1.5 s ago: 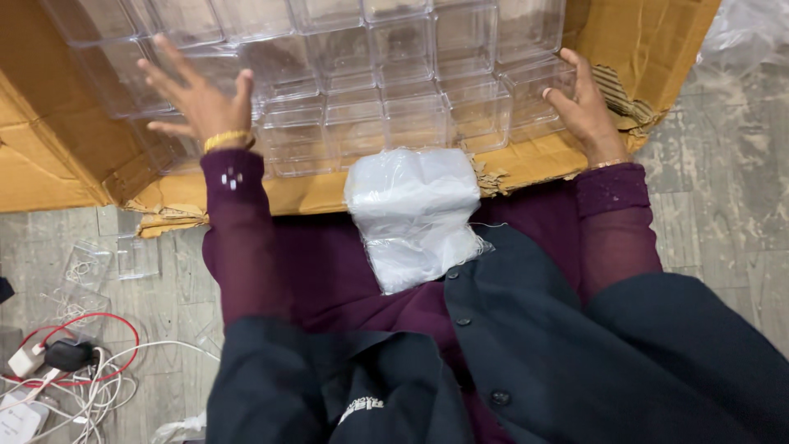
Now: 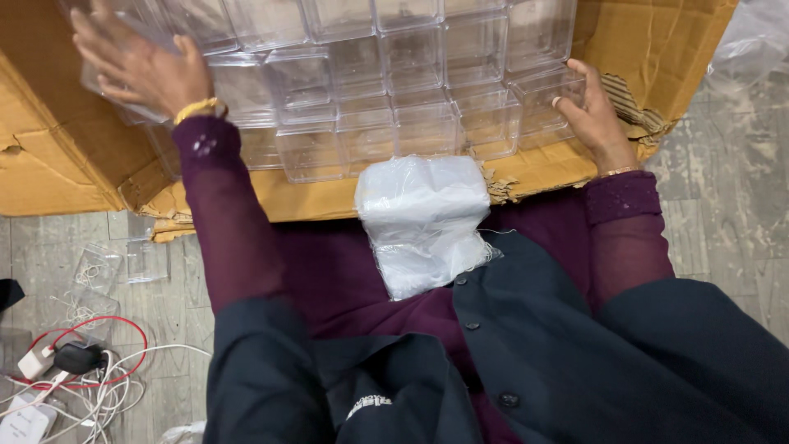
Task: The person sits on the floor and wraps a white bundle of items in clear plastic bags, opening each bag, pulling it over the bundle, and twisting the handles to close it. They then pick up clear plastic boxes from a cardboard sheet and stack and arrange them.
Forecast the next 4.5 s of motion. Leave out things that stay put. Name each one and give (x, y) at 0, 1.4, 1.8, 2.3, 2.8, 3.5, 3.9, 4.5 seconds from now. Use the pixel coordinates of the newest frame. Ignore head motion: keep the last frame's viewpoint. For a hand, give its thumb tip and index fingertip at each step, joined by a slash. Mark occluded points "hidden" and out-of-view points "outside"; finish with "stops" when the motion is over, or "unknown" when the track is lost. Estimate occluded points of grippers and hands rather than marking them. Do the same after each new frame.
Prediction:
clear plastic box: hidden (225, 89) (256, 99) (426, 110) (480, 60) (500, 56) (493, 57) (488, 60)
left hand: (181, 46)/outside (175, 86)/(92, 33) (288, 107)/(218, 58) (442, 136)/(395, 74) (192, 87)/(83, 33) (335, 113)/(291, 74) (232, 117)/(193, 99) (168, 130)/(131, 116)
right hand: (555, 103)/(570, 61) (553, 102)/(568, 60) (547, 81)/(585, 26) (418, 145)/(456, 73) (445, 90)/(463, 72) (476, 74)/(529, 21) (497, 55)/(523, 12) (453, 37)/(450, 34)

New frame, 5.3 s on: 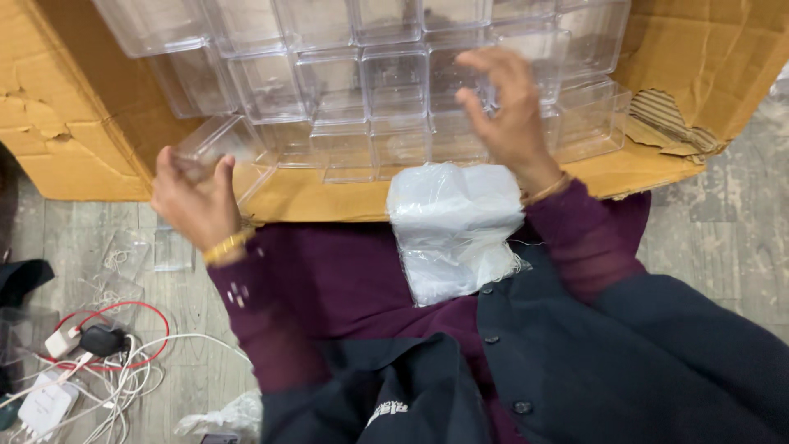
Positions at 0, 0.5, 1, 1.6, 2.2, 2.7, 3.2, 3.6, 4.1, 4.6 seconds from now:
clear plastic box: (224, 160) (275, 142) hidden hidden hidden hidden hidden hidden hidden hidden
clear plastic box: (153, 22) (153, 22) (153, 22) (135, 41) (143, 96) (213, 136) (274, 172) stops
clear plastic box: (589, 39) (627, 52) (603, 52) stops
row of clear plastic boxes: hidden hidden hidden hidden hidden hidden (371, 14) (366, 13) (367, 13) (453, 91)
clear plastic box: (592, 117) (592, 117) (592, 117) (592, 117) (592, 117) (592, 117) (600, 134) (592, 137) stops
left hand: (236, 159)/(174, 142) (272, 120)/(242, 105) (236, 92)/(214, 71) (267, 35)/outside (271, 34)/outside (269, 31)/outside (350, 165)/(287, 129) (261, 44)/(206, 32) (245, 12)/outside (351, 107)/(312, 77)
right hand: (457, 97)/(460, 58) (618, 61)/(690, 2) (619, 45)/outside outside outside unknown

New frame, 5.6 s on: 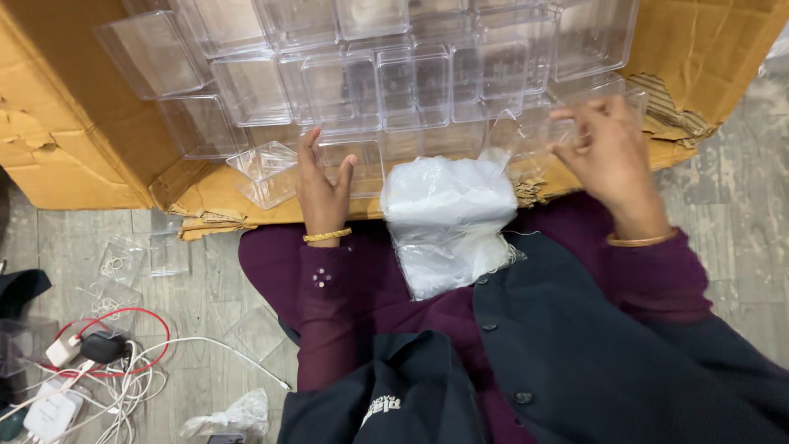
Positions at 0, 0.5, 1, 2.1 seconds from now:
clear plastic box: (598, 113) (602, 122) (614, 118) (614, 125)
left hand: (353, 156)/(318, 130) (340, 165)/(309, 137) (330, 165)/(297, 140) (431, 165)/(413, 141)
right hand: (544, 153)/(551, 107) (549, 148)/(548, 111) (529, 136)/(533, 117) (477, 266)/(470, 236)

